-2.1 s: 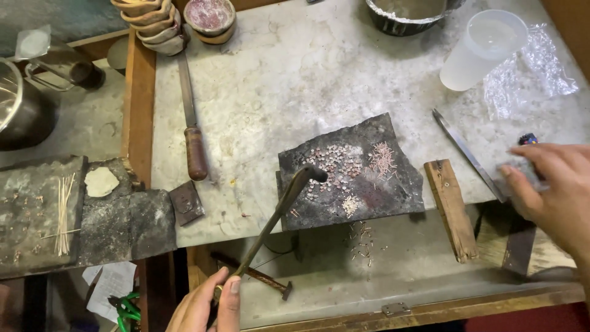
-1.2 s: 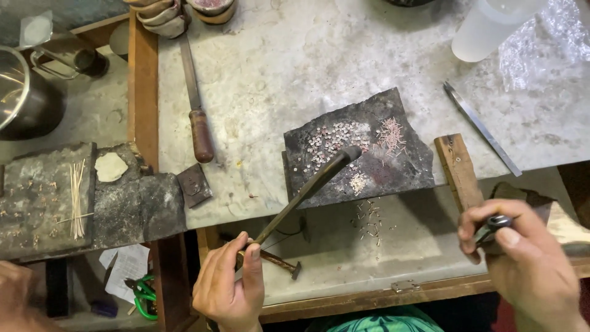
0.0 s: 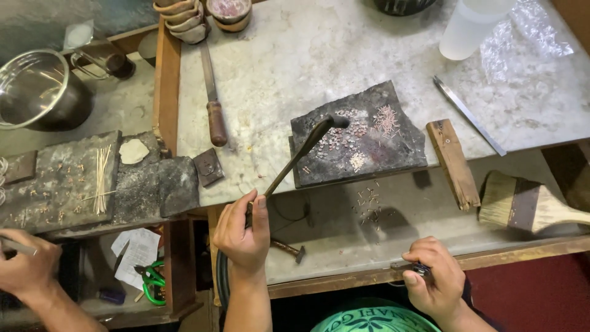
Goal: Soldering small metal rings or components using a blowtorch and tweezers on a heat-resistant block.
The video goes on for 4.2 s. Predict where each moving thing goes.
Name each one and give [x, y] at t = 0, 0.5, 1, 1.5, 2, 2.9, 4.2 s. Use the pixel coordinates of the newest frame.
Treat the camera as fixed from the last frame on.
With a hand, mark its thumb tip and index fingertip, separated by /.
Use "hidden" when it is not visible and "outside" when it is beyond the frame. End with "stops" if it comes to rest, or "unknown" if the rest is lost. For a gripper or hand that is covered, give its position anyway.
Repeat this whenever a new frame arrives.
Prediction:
brass blowtorch: [289, 166] [281, 158] [281, 162] [283, 159] [283, 159] [306, 192] [293, 171]
lighter with colorful dots: [414, 268] [414, 268] [411, 265] [412, 265] [412, 262] [363, 180] [535, 98]
left hand: [261, 200]/[257, 194] [252, 201]/[246, 194] [255, 201]/[250, 195] [255, 199]/[251, 194] [257, 199]/[251, 194] [278, 234]/[267, 228] [254, 202]/[245, 200]
right hand: [407, 274]/[406, 258] [407, 274]/[404, 257] [405, 269]/[402, 255] [404, 270]/[403, 256] [405, 268]/[402, 255] [365, 172]/[358, 187] [530, 106]/[544, 97]

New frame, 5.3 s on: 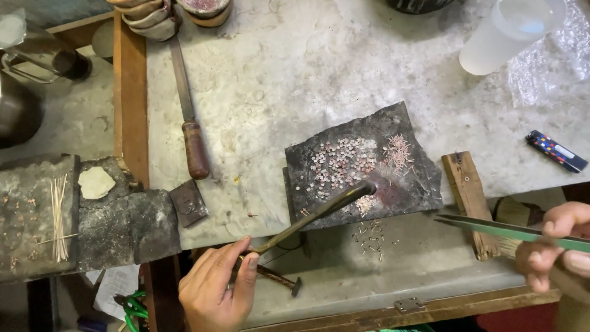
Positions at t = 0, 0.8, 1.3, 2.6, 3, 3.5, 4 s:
brass blowtorch: [305, 221] [301, 214] [303, 214] [311, 214] [309, 215] [321, 223] [312, 216]
long steel tweezers: [516, 232] [484, 252] [459, 244] [464, 239] [468, 237] [480, 244] [467, 246]
left hand: [255, 254]/[248, 241] [248, 247]/[242, 234] [248, 248]/[243, 233] [205, 235]/[199, 229] [203, 228]/[202, 221] [208, 237]/[206, 228] [209, 241]/[193, 225]
right hand: [565, 255]/[549, 230] [449, 239]/[458, 225] [433, 233]/[444, 225] [433, 228]/[439, 222] [435, 224]/[440, 219] [451, 236]/[456, 230] [433, 242]/[440, 231]

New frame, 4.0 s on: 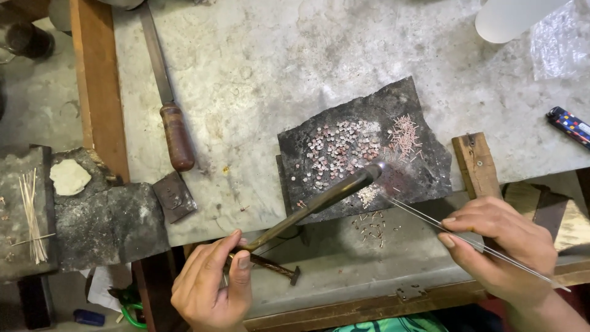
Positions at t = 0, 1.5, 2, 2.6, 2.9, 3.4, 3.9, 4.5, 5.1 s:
brass blowtorch: [307, 210] [323, 219] [324, 219] [325, 224] [320, 219] [322, 222] [322, 222] [322, 222] [327, 224]
long steel tweezers: [479, 245] [497, 243] [497, 238] [505, 229] stops
left hand: [193, 243]/[174, 227] [260, 250]/[255, 232] [259, 248]/[256, 232] [258, 253]/[257, 233] [259, 250]/[253, 234] [260, 251]/[254, 234] [259, 252]/[255, 235] [261, 252]/[255, 234] [264, 252]/[257, 235]
right hand: [438, 234]/[447, 224] [457, 227]/[468, 219] [467, 226]/[476, 218] [489, 223]/[498, 217] [486, 223]/[495, 217] stops

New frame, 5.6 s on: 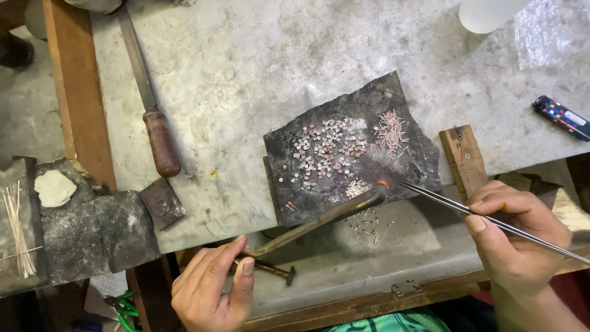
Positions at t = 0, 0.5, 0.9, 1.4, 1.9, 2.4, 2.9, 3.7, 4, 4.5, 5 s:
brass blowtorch: [313, 224] [312, 223] [279, 209] [256, 197] [266, 203] [273, 200] [284, 204] [301, 211] [298, 211] [299, 213] [302, 216]
long steel tweezers: [494, 221] [495, 222] [495, 217] [472, 177] [468, 186] [460, 183] [481, 191] [488, 203] [483, 203] [481, 207] [483, 217]
left hand: [249, 256]/[243, 239] [249, 256]/[243, 240] [228, 256]/[222, 237] [204, 252]/[200, 235] [210, 252]/[207, 236] [217, 247]/[213, 233] [228, 246]/[223, 232] [239, 248]/[236, 233] stops
right hand: [472, 215]/[480, 209] [471, 215]/[481, 208] [470, 213]/[477, 200] [434, 179]/[440, 166] [432, 185]/[439, 177] [424, 188]/[429, 169] [448, 192]/[453, 181] [454, 204]/[459, 190] [447, 205]/[452, 188] [445, 208]/[450, 192] [454, 215]/[460, 205]

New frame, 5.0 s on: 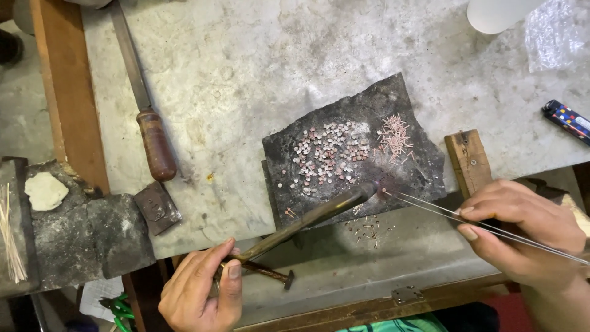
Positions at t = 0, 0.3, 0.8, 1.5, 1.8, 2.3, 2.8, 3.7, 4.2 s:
brass blowtorch: [301, 224] [300, 225] [301, 224] [305, 229] [310, 230] [310, 235] [310, 235] [311, 237] [314, 238]
left hand: [235, 259]/[232, 242] [236, 259]/[233, 241] [236, 259]/[232, 242] [239, 261]/[235, 243] [242, 259]/[240, 244] [243, 263]/[238, 244] [241, 263]/[237, 244] [243, 266]/[238, 244] [247, 267]/[242, 246]
right hand: [457, 225]/[465, 215] [455, 226]/[463, 216] [455, 227]/[463, 215] [458, 227]/[466, 216] [459, 226]/[469, 215] [474, 225]/[484, 216] [469, 223]/[480, 215] stops

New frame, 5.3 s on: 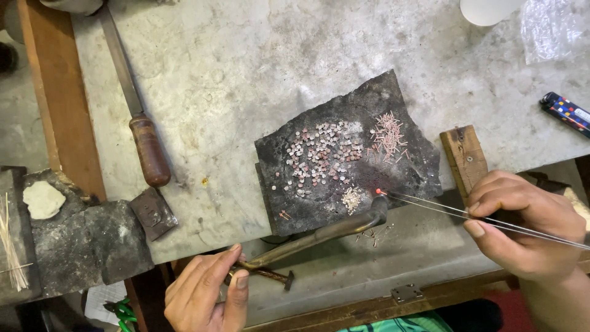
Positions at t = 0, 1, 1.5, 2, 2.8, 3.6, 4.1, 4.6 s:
brass blowtorch: [313, 238] [310, 237] [310, 236] [309, 238] [310, 240] [311, 236] [297, 235] [265, 219]
left hand: [245, 270]/[239, 247] [244, 269]/[238, 248] [244, 268]/[238, 248] [243, 269]/[237, 248] [244, 270]/[237, 249] [245, 267]/[240, 248] [227, 270]/[222, 248] [208, 265]/[204, 244]

